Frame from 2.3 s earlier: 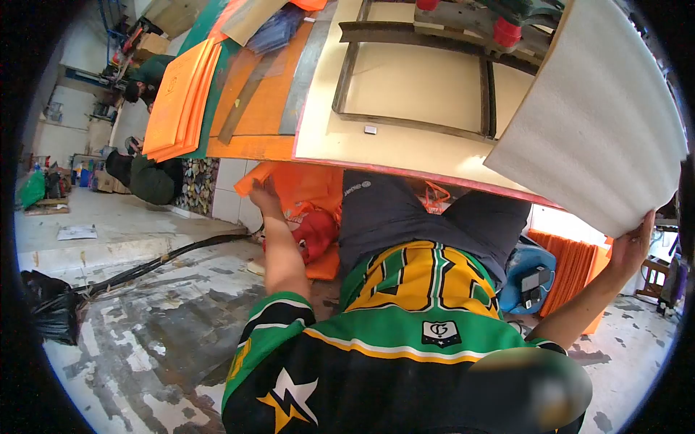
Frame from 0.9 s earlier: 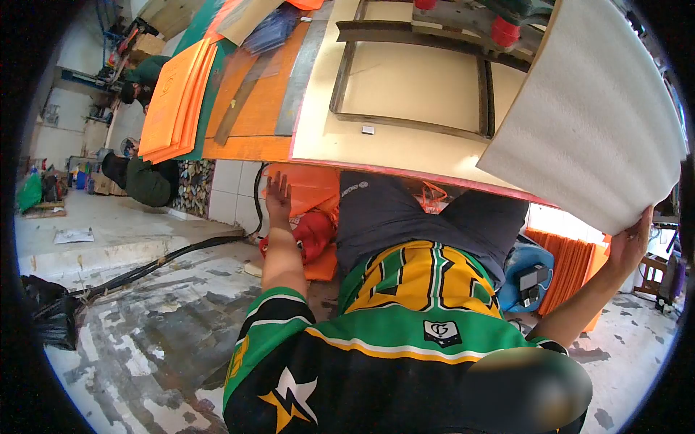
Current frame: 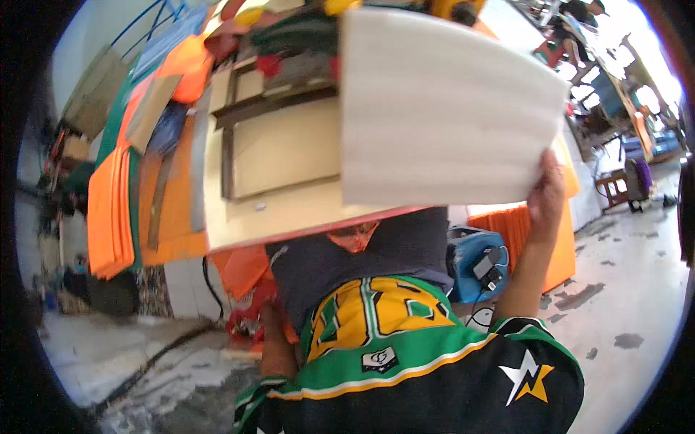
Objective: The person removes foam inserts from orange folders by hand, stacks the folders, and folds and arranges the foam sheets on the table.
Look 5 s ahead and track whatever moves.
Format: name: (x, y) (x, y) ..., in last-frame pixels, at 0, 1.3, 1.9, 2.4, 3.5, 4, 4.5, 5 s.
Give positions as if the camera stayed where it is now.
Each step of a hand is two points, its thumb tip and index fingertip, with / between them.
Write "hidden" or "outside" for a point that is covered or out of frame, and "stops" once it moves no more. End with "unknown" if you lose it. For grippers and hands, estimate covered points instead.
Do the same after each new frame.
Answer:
white foam sheet: (445, 114) (521, 112) (514, 114) (505, 105) stops
left hand: (275, 302)/(273, 296) (281, 285)/(277, 284) (269, 292)/(264, 292) (158, 308)/(159, 303) (144, 280)/(131, 264) (144, 278)/(132, 264) (144, 276)/(131, 264) (140, 275)/(120, 265)
right hand: (549, 153)/(538, 139) (555, 157)/(549, 146) (547, 162)/(543, 177) (530, 109)/(532, 124) stops

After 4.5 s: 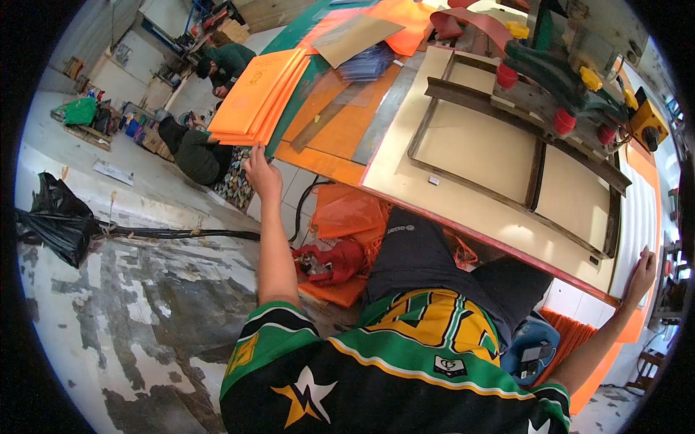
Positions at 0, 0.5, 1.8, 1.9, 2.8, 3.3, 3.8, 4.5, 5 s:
left hand: (266, 164)/(262, 146) (263, 161)/(250, 140) (261, 162)/(250, 140) (262, 165)/(255, 143) (272, 155)/(277, 134) (272, 156)/(274, 135) (269, 158)/(262, 138) (249, 130)/(254, 128) (251, 130)/(253, 123)

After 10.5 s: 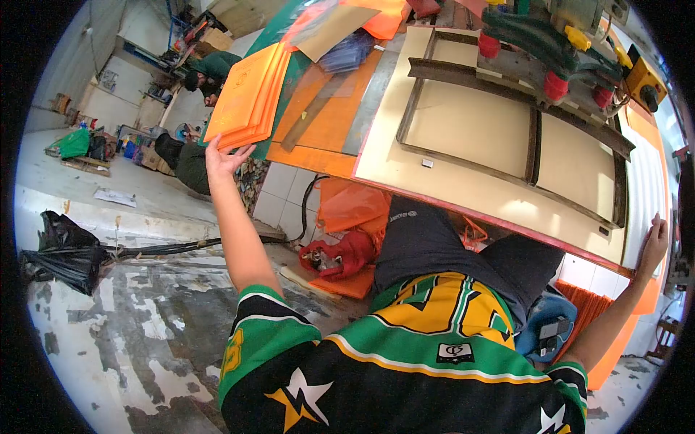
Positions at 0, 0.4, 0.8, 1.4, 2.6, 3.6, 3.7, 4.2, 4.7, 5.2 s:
stack of orange folders: (247, 97) (247, 96) (247, 95) (248, 94) (251, 93) (255, 96) (255, 100) (270, 148) stops
left hand: (221, 131)/(233, 139) (225, 134)/(243, 142) (227, 144)/(241, 142) (223, 146)/(226, 149) (220, 142)/(226, 139) (219, 124)/(229, 121) (217, 133)/(227, 132) (228, 205)/(236, 197) (209, 207)/(235, 191) (230, 180)/(244, 174)

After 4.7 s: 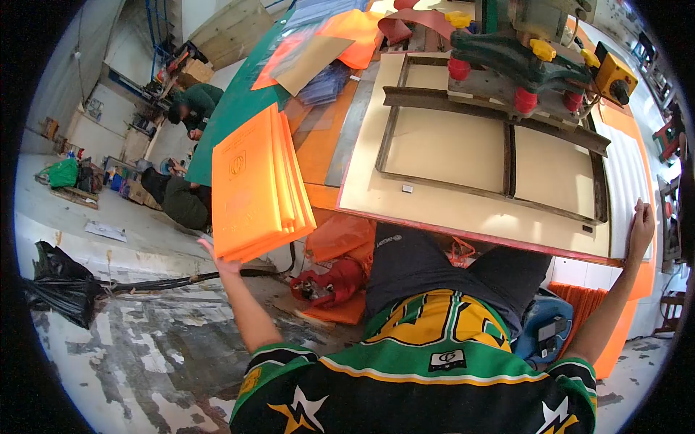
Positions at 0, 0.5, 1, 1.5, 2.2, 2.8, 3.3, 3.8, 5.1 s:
stack of orange folders: (258, 182) (260, 184) (259, 193) (243, 190) (491, 208) (483, 254) (514, 257) (512, 267) (521, 240)
left hand: (199, 242)/(223, 226) (218, 216)/(232, 209) (244, 242)/(253, 227) (255, 250)/(255, 220) (417, 271)/(416, 238) (406, 296)/(402, 223) (424, 316)/(405, 182) (380, 306)/(408, 208) (374, 248)/(403, 186)
right hand: (641, 201)/(638, 215) (642, 200)/(638, 213) (641, 201)/(639, 211) (606, 200)/(601, 195) (536, 281)/(551, 228) (530, 306)/(556, 233) (539, 315)/(582, 222) (544, 319)/(572, 233) (549, 289)/(595, 233)

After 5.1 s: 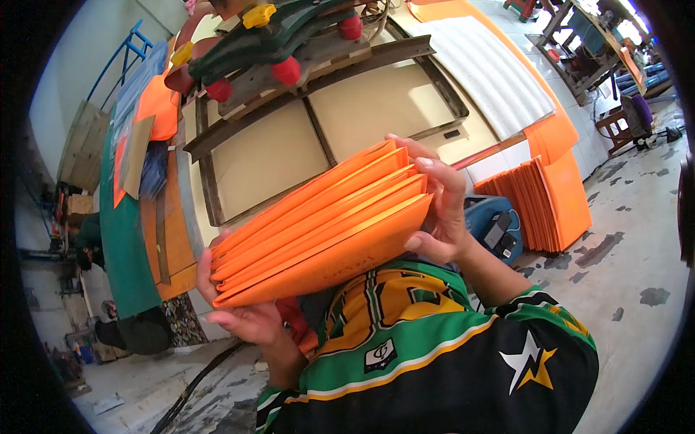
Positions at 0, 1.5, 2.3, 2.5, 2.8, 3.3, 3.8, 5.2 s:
large orange plastic sheet: (545, 90) (545, 90) (545, 90) (545, 90) (555, 105) (562, 111) stops
left hand: (203, 323)/(203, 250) (226, 298)/(212, 234) (227, 285)/(221, 242) stops
right hand: (406, 249)/(423, 154) (389, 227)/(385, 145) (439, 170)/(429, 133) (552, 126)/(557, 126) (565, 152)/(560, 156) (581, 140)/(571, 138) (583, 140)/(571, 135) (587, 136)/(586, 139)

